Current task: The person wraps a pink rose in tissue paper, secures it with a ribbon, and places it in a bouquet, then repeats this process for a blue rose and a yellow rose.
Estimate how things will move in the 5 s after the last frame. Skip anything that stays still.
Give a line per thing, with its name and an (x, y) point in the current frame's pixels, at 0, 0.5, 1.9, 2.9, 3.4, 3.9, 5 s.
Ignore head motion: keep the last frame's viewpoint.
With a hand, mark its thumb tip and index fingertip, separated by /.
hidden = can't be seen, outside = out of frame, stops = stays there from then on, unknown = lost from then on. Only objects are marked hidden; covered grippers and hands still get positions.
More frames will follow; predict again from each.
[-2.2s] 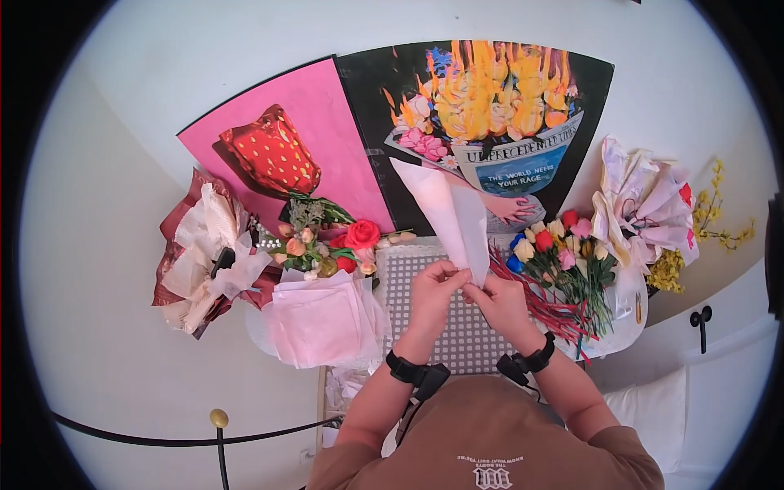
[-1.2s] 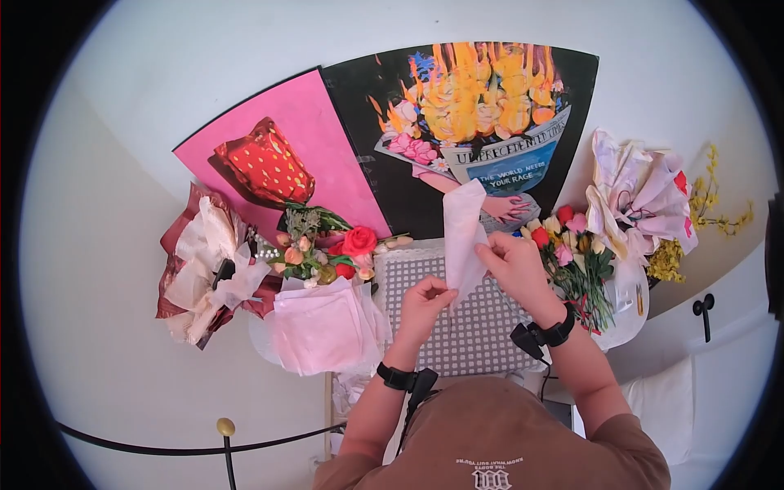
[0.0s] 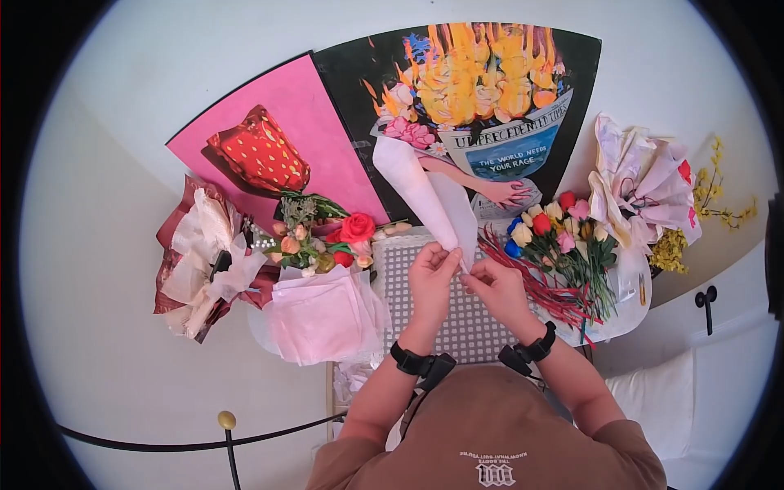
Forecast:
yellow rose in pink tissue cone: (431, 203) (445, 201) (440, 216) (431, 203) (441, 220) (409, 255) (474, 259)
left hand: (457, 252)/(453, 246) (455, 269)/(462, 251) (461, 271)/(461, 257) (456, 272)/(456, 257) (460, 282)/(466, 282) (416, 311)/(417, 307) (451, 317)/(457, 310)
right hand: (465, 280)/(471, 276) (465, 291)/(465, 295) (483, 264)/(484, 258) (464, 293)/(462, 299) (463, 298)/(460, 294) (525, 319)/(522, 317) (455, 297)/(448, 297)

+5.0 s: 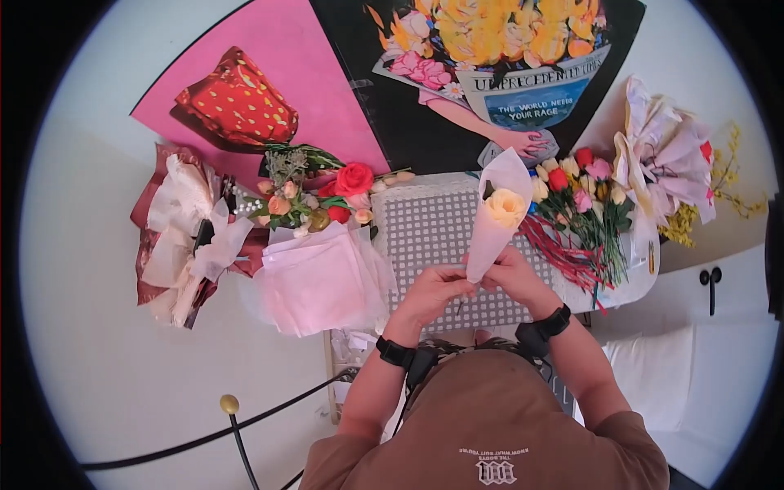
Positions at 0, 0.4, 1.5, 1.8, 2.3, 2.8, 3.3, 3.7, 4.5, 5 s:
yellow rose in pink tissue cone: (497, 218) (534, 206) (499, 146) (528, 171) (504, 160) (495, 162) (510, 158) (514, 155) (521, 150) (509, 139)
light blue ribbon: hidden (470, 274) (491, 264) (498, 220) (494, 232) (496, 231) (504, 234) (508, 234) (514, 231) (506, 211)
left hand: (470, 283)/(476, 274) (502, 264)/(503, 253) (482, 216)/(484, 209) (483, 216)/(484, 208) (487, 228)/(483, 222) (486, 234)/(485, 229) (499, 232)/(499, 228) (501, 229)/(501, 225) (510, 224)/(510, 214) (503, 207)/(500, 196)
right hand: (476, 261)/(468, 262) (512, 261)/(502, 264) (507, 242)/(497, 241) (531, 233)/(517, 211) (507, 250)/(503, 226) (509, 249)/(509, 236) (529, 245)/(526, 233) (530, 251)/(525, 239) (532, 224)/(530, 212) (537, 232)/(538, 210)

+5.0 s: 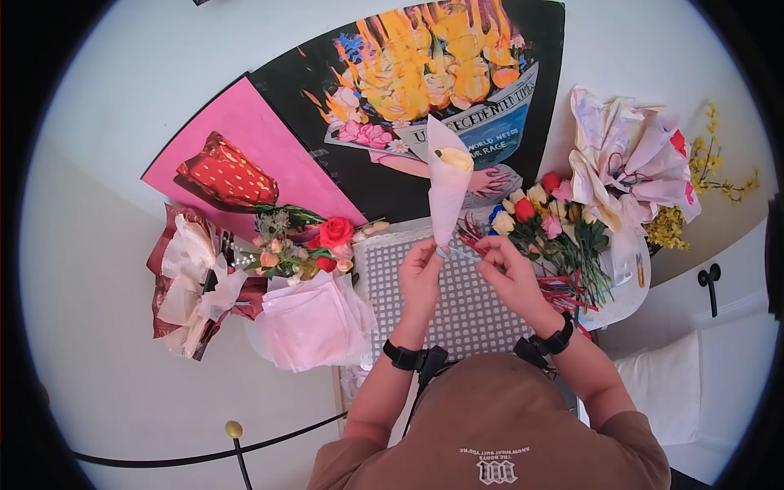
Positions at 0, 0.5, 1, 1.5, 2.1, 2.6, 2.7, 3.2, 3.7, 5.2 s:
yellow rose in pink tissue cone: (447, 184) (432, 183) (437, 182) (465, 191) (442, 191) (466, 195) (468, 194) (469, 204) (440, 200) (629, 135)
light blue ribbon: (448, 252) (445, 271) (449, 263) (450, 254) (428, 290) (427, 283) (428, 284) (432, 286) (438, 289) hidden
left hand: (446, 249)/(445, 238) (445, 256)/(451, 244) (443, 259)/(448, 250) (444, 257)/(444, 248) (449, 260)/(453, 250) (450, 267)/(459, 262) (445, 267)/(458, 271) (431, 262)/(447, 269) (437, 256)/(454, 260) (419, 293)/(421, 294)
right hand: (480, 269)/(478, 247) (480, 236)/(468, 222) (486, 220)/(488, 213) (463, 262)/(456, 271) (462, 282)/(463, 282) (461, 272)/(459, 259) (460, 270)/(460, 259) (457, 276)/(444, 264) (467, 283)/(466, 257) (613, 168)/(619, 167)

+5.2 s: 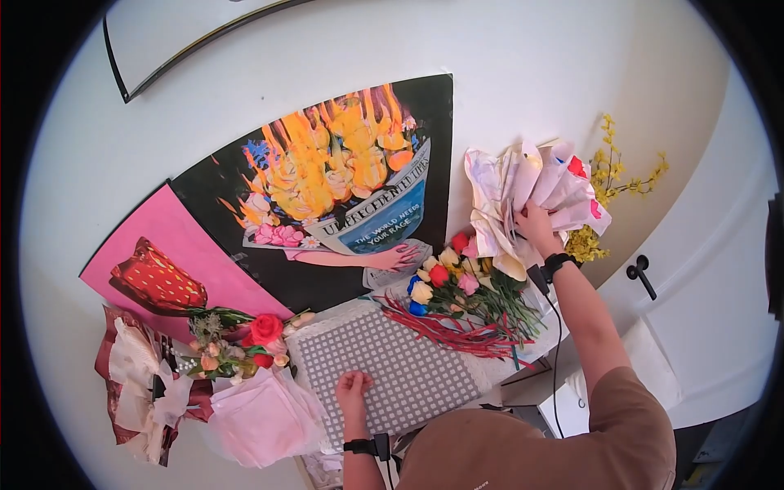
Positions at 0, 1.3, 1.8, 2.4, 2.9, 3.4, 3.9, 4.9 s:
yellow rose with green leaves: hidden hidden hidden hidden hidden (470, 288) (486, 273) (440, 310)
pink tissue paper sheet: (262, 418) (262, 418) (262, 418) (262, 418) (262, 418) (262, 418) (258, 415) (376, 376)
left hand: (357, 373)/(359, 374) (360, 372)/(362, 373) (359, 373)/(362, 373) (354, 395)/(356, 393) (334, 418)/(334, 416) (324, 418)/(324, 415) (293, 421)/(272, 416) (355, 387)/(340, 383)
right hand: (516, 213)/(522, 210) (518, 204)/(528, 211) (533, 198)/(535, 194) (486, 313)/(485, 308) (470, 309)/(472, 305) (472, 305)/(473, 301) (506, 294)/(504, 290) (480, 345)/(474, 338)

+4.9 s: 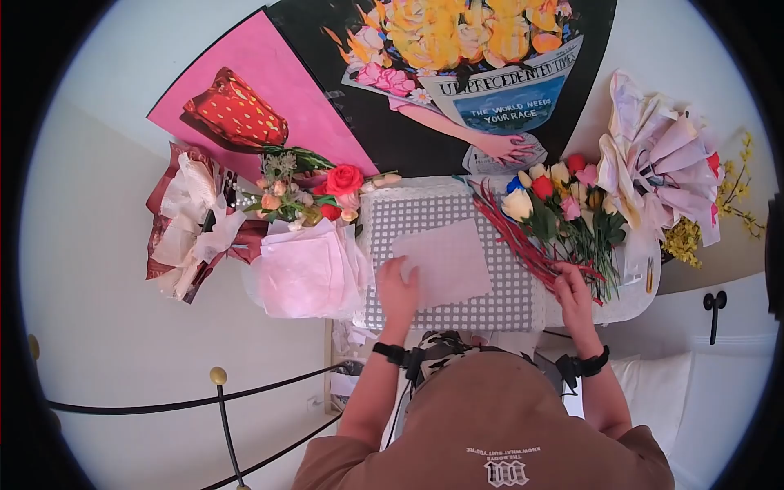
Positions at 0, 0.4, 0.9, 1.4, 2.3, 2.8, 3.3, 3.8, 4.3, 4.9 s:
yellow rose with green leaves: (534, 222) (467, 227) (429, 239) (412, 250) (418, 234) (408, 241) (403, 247) stops
pink tissue paper sheet: (441, 263) (446, 259) (443, 253) (448, 248) (443, 246) (447, 244) stops
left hand: (415, 267)/(401, 257) (421, 281)/(419, 281) (422, 281)/(425, 281) (428, 281)/(431, 282) (426, 280)/(431, 280) (426, 279)/(431, 279) (427, 279)/(432, 279) (430, 277)/(433, 281) (432, 283)/(438, 279) (435, 282)/(439, 282)
right hand: (558, 279)/(556, 268) (505, 285)/(499, 269) (455, 294)/(455, 280) (446, 299)/(447, 288) (450, 289)/(452, 277) (442, 293)/(443, 282) (442, 297)/(437, 285) (441, 303)/(434, 289) (442, 297)/(441, 292) (439, 296)/(443, 293)

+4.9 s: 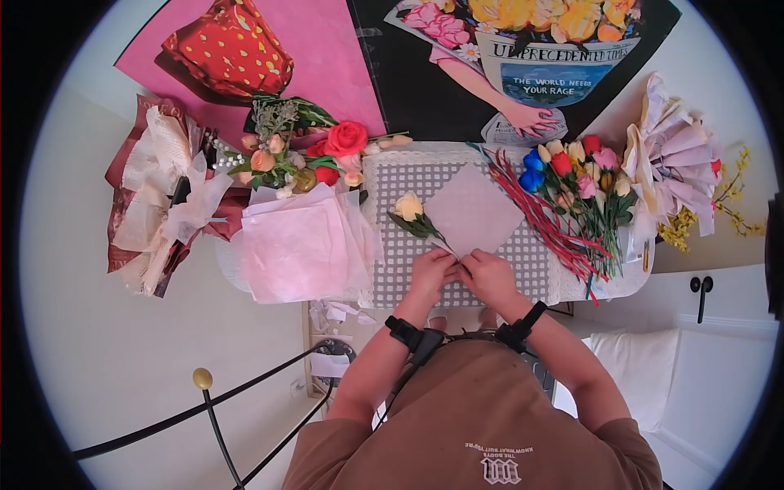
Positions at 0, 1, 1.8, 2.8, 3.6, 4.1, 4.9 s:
yellow rose with green leaves: (420, 223) (420, 231) (413, 242) (415, 238) (420, 232) (419, 231) (422, 222)
left hand: (453, 255)/(456, 255) (431, 253)/(434, 252) (448, 262)/(453, 256) (462, 260)/(463, 259) (458, 267)/(460, 265) (456, 268)/(458, 264) (459, 261)/(462, 256)

